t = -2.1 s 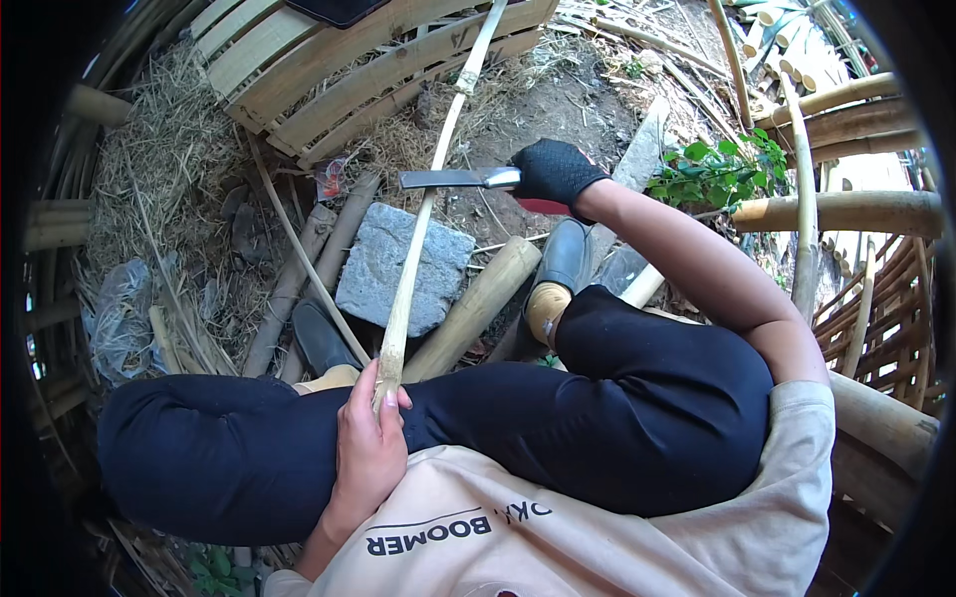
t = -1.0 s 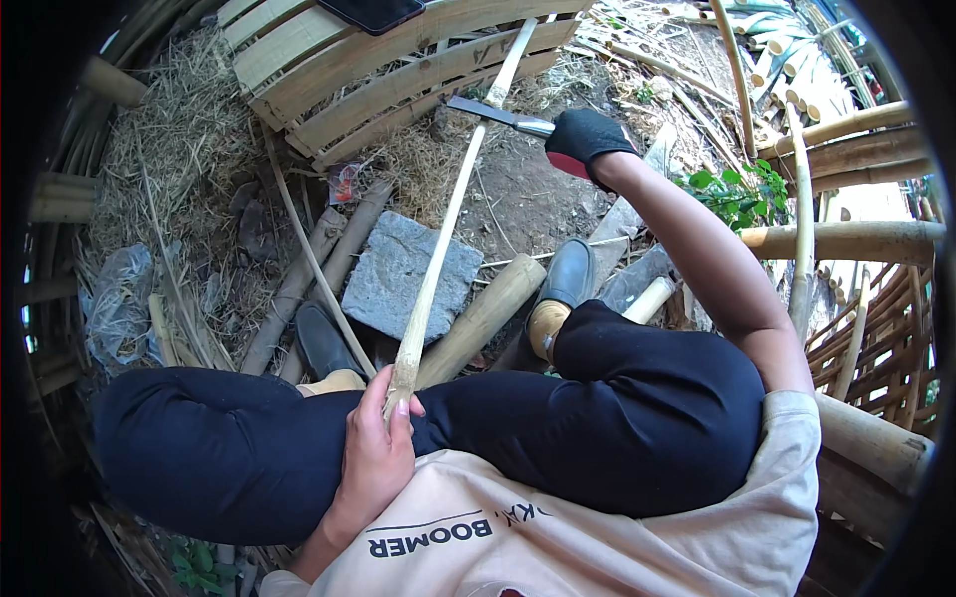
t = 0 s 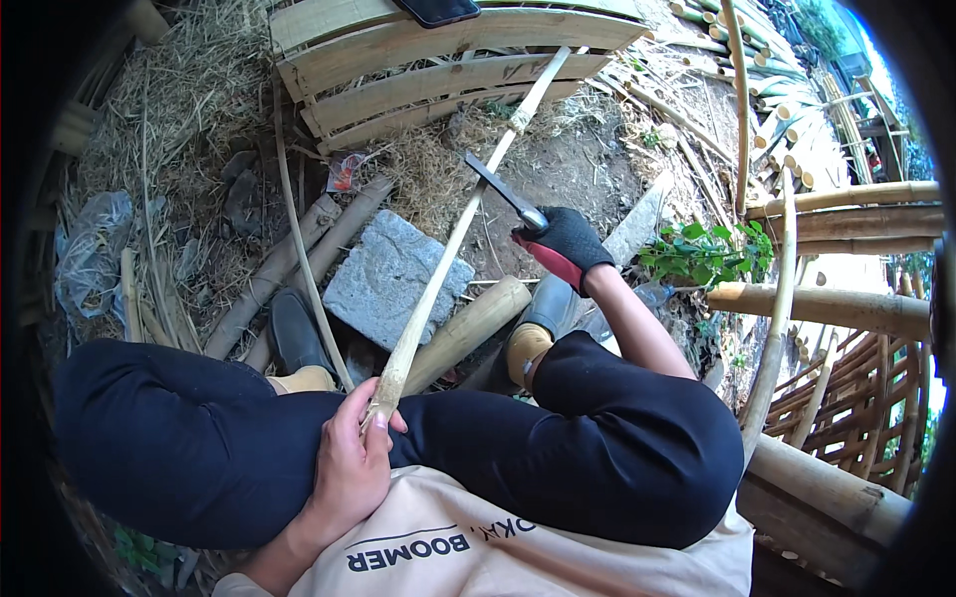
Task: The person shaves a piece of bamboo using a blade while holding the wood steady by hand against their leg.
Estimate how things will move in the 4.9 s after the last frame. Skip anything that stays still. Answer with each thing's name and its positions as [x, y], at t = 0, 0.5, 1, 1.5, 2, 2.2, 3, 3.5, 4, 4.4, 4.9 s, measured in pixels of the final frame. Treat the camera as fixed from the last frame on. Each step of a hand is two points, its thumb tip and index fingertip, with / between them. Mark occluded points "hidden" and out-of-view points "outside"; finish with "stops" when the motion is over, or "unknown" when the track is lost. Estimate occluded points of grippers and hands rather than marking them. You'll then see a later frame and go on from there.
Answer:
long pale bamboo strip: [450, 254] [451, 274] [448, 278] [445, 290] [433, 278] [423, 275] [418, 266] [417, 270] [407, 268] [383, 272] [366, 274]
flat knife with metal handle: [509, 196] [466, 246] [462, 257] [453, 272] [437, 261] [429, 252] [436, 236] [456, 234] [472, 207] [456, 217] [439, 215]
left hand: [383, 413]/[383, 374] [389, 408]/[396, 377] [384, 420]/[388, 389] [392, 418]/[391, 385] [374, 402]/[385, 382] [370, 397]/[376, 375] [341, 413]/[353, 381] [334, 440]/[344, 405] [360, 405]/[360, 382] [362, 425]/[338, 357] [362, 424]/[352, 358]
right hand: [516, 237]/[528, 233] [486, 276]/[494, 251] [486, 280]/[489, 251] [478, 293]/[482, 268] [457, 285]/[462, 265] [447, 281]/[456, 260] [454, 273]/[465, 243] [476, 270]/[490, 241] [518, 231]/[533, 202] [486, 254]/[497, 225] [463, 255]/[477, 229]

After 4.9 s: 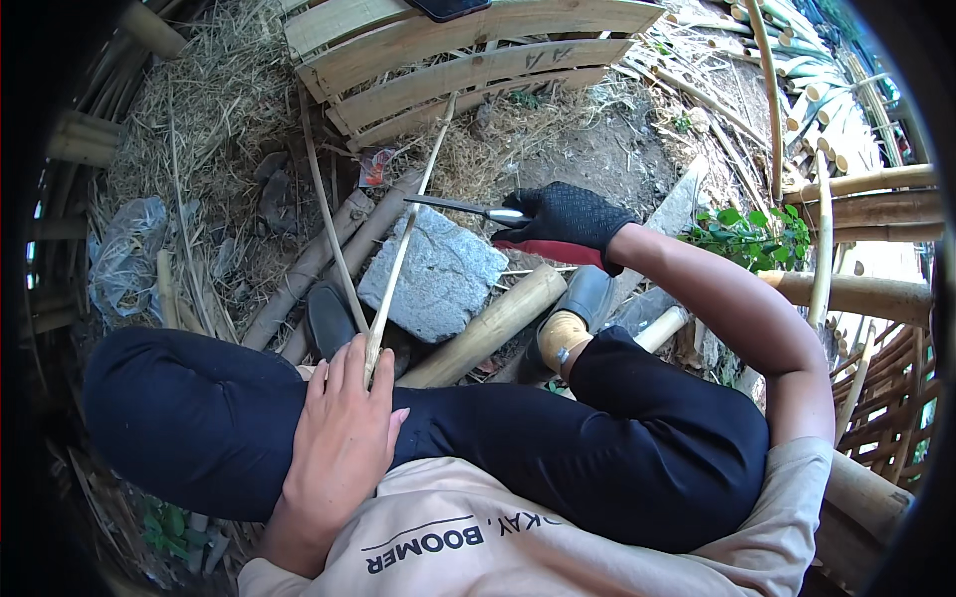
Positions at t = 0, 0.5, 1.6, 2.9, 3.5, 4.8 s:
long pale bamboo strip: [397, 266] [407, 264] [408, 263] [415, 259] [414, 266] [408, 285]
flat knife with metal handle: [471, 207] [456, 209] [519, 188] [490, 178] [450, 253] [453, 245]
left hand: [393, 412]/[384, 347] [398, 399]/[373, 328] [373, 392]/[374, 326] [378, 398]/[383, 328] [396, 405]/[382, 334] [370, 384]/[344, 357]
right hand: [495, 246]/[510, 220] [484, 249]/[501, 235] [529, 225]/[539, 210] [506, 200]/[516, 199] [470, 271]/[477, 261] [468, 269]/[474, 256]

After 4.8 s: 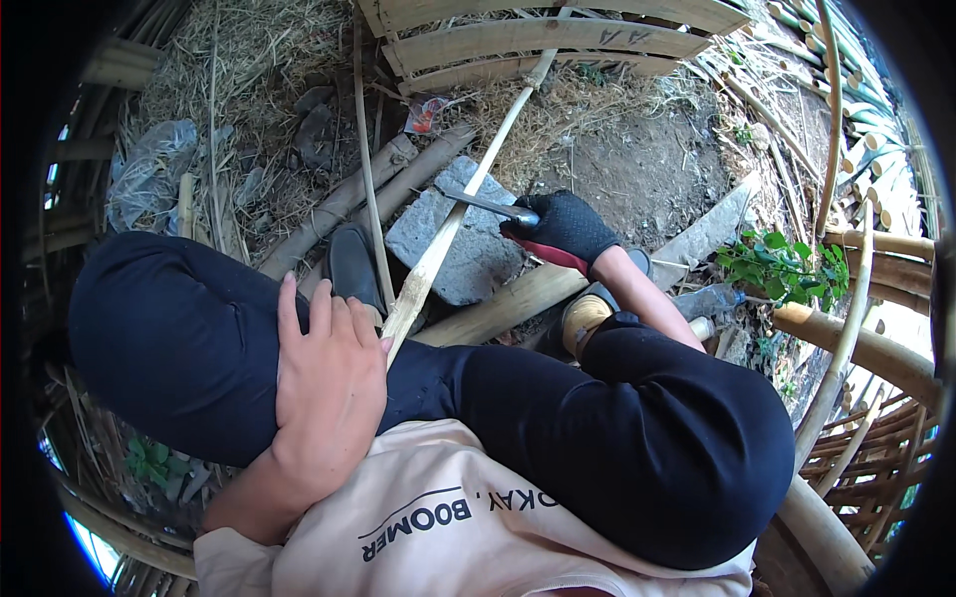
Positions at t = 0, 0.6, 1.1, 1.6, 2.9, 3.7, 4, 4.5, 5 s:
long pale bamboo strip: [444, 239] [440, 223] [445, 222] [461, 220] [464, 215] [465, 208] [460, 220] [468, 216] [459, 217]
flat knife with metal handle: [494, 206] [494, 203] [500, 199] [501, 200] [505, 178] [551, 146] [492, 183] [555, 139] [500, 170]
left hand: [384, 340]/[360, 306] [395, 360]/[377, 334] [381, 365]/[383, 345] [410, 351]/[402, 333] [406, 363]/[400, 331] [396, 362]/[392, 331] [397, 365]/[389, 329] [403, 361]/[396, 319] [402, 353]/[393, 308]
right hand: [507, 234]/[514, 222] [507, 232]/[514, 220] [509, 226]/[515, 216] [509, 228]/[517, 219] [512, 210]/[524, 209] [552, 179]/[562, 181] [508, 208]/[519, 205] [559, 174]/[567, 176] [530, 192]/[538, 188]

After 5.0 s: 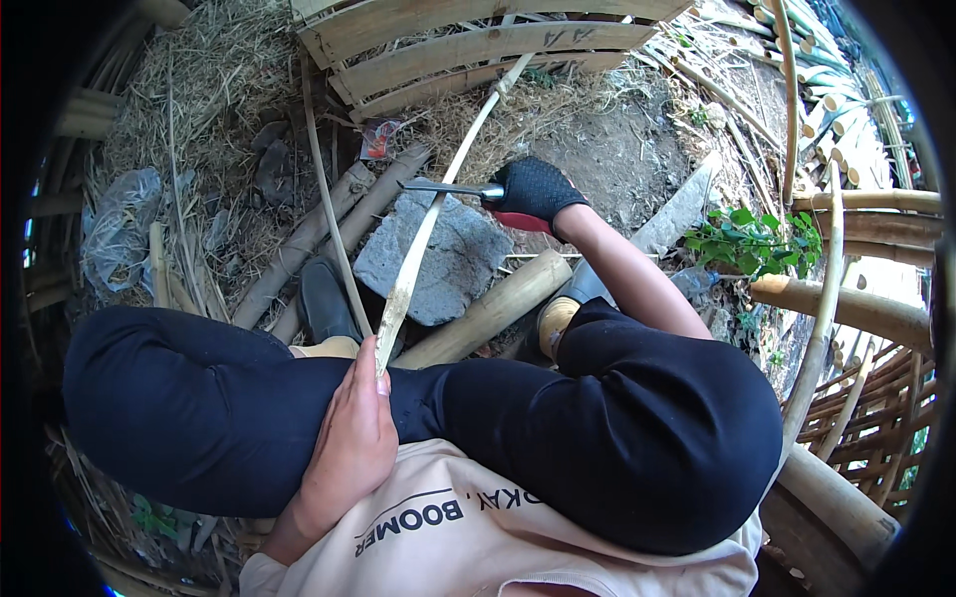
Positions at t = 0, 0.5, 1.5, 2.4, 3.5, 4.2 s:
flat knife with metal handle: [457, 188] [471, 171] [469, 207] [494, 153] [520, 129] [509, 123]
right hand: [489, 206]/[497, 200] [508, 199]/[516, 180] [502, 218]/[514, 208] [510, 191]/[520, 189] [529, 166]/[543, 161] [520, 160]/[530, 155]

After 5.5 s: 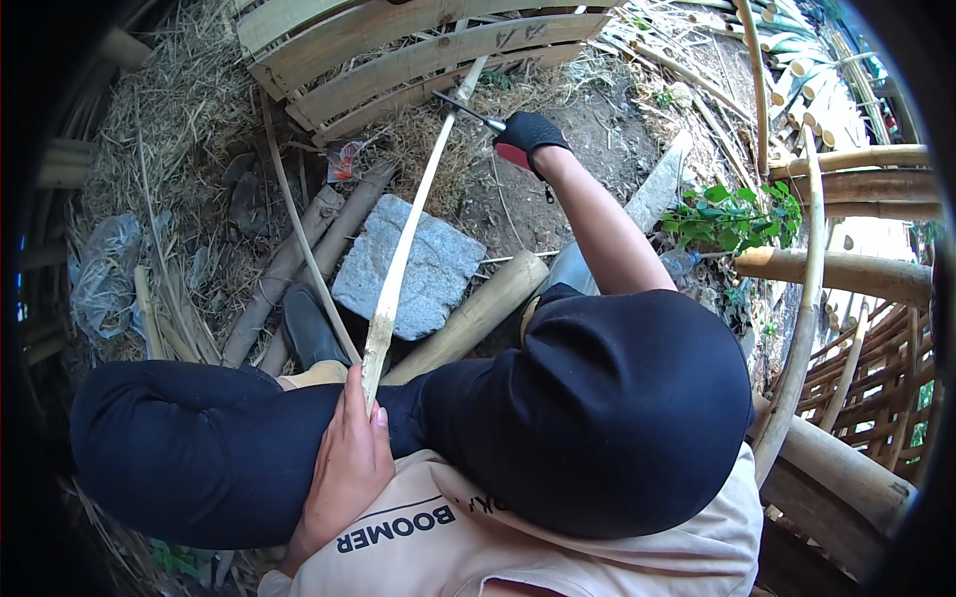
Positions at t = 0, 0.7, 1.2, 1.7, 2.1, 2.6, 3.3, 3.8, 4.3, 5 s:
long pale bamboo strip: [403, 246] [412, 248] [418, 264] [420, 277] stops
flat knife with metal handle: [474, 113] [460, 133] [465, 211] [447, 246] [451, 256] [447, 227] [485, 199] [435, 254] [455, 235] [455, 234]
left hand: [378, 413]/[356, 364] [386, 419]/[355, 367] [402, 405]/[379, 353] [404, 414]/[381, 364] [392, 410]/[380, 363] [389, 410]/[375, 363] [389, 412]/[374, 365] [388, 416]/[369, 367] [389, 411]/[373, 365] [386, 418]/[370, 370]
right hand: [505, 142]/[510, 139] [478, 166]/[488, 159] [523, 221]/[517, 188] [505, 266]/[512, 241] [505, 278]/[511, 257] [510, 250]/[512, 233] [540, 214]/[543, 210] [499, 274]/[499, 264] [520, 232]/[524, 226] [510, 267]/[512, 254]

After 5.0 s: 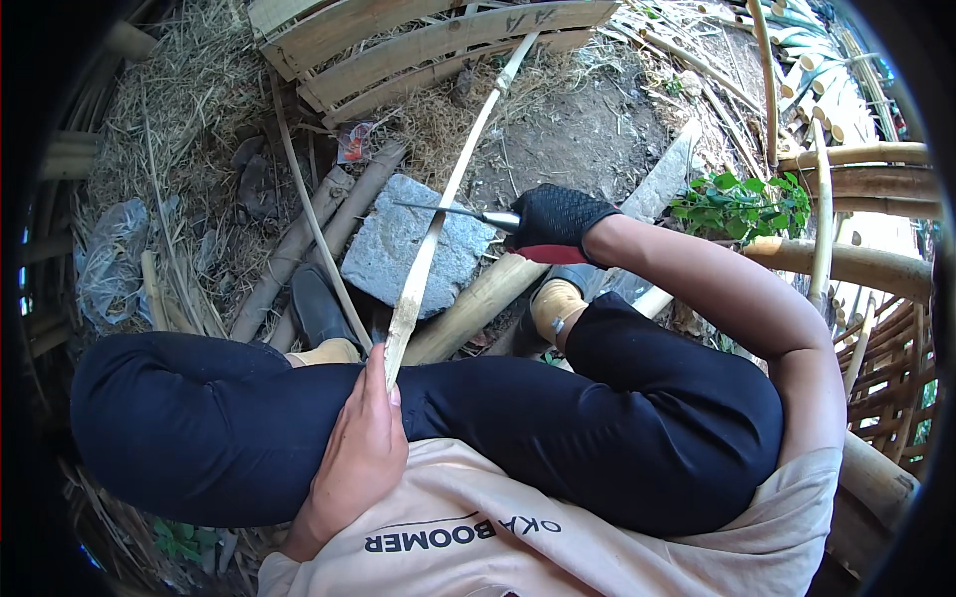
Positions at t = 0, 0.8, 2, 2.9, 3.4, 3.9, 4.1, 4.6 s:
flat knife with metal handle: [462, 212] [463, 207] [460, 206] [459, 223] [516, 130] [457, 204] [480, 161] [483, 162]
left hand: [392, 395]/[375, 346] [392, 399]/[375, 350] [413, 402]/[380, 354] [414, 406]/[377, 350] stops
right hand: [517, 245]/[519, 233] [525, 230]/[526, 224] [528, 210]/[530, 205] [522, 234]/[522, 229] [568, 152]/[573, 153] [521, 212]/[525, 211] [542, 180]/[546, 180] [542, 185]/[550, 185]

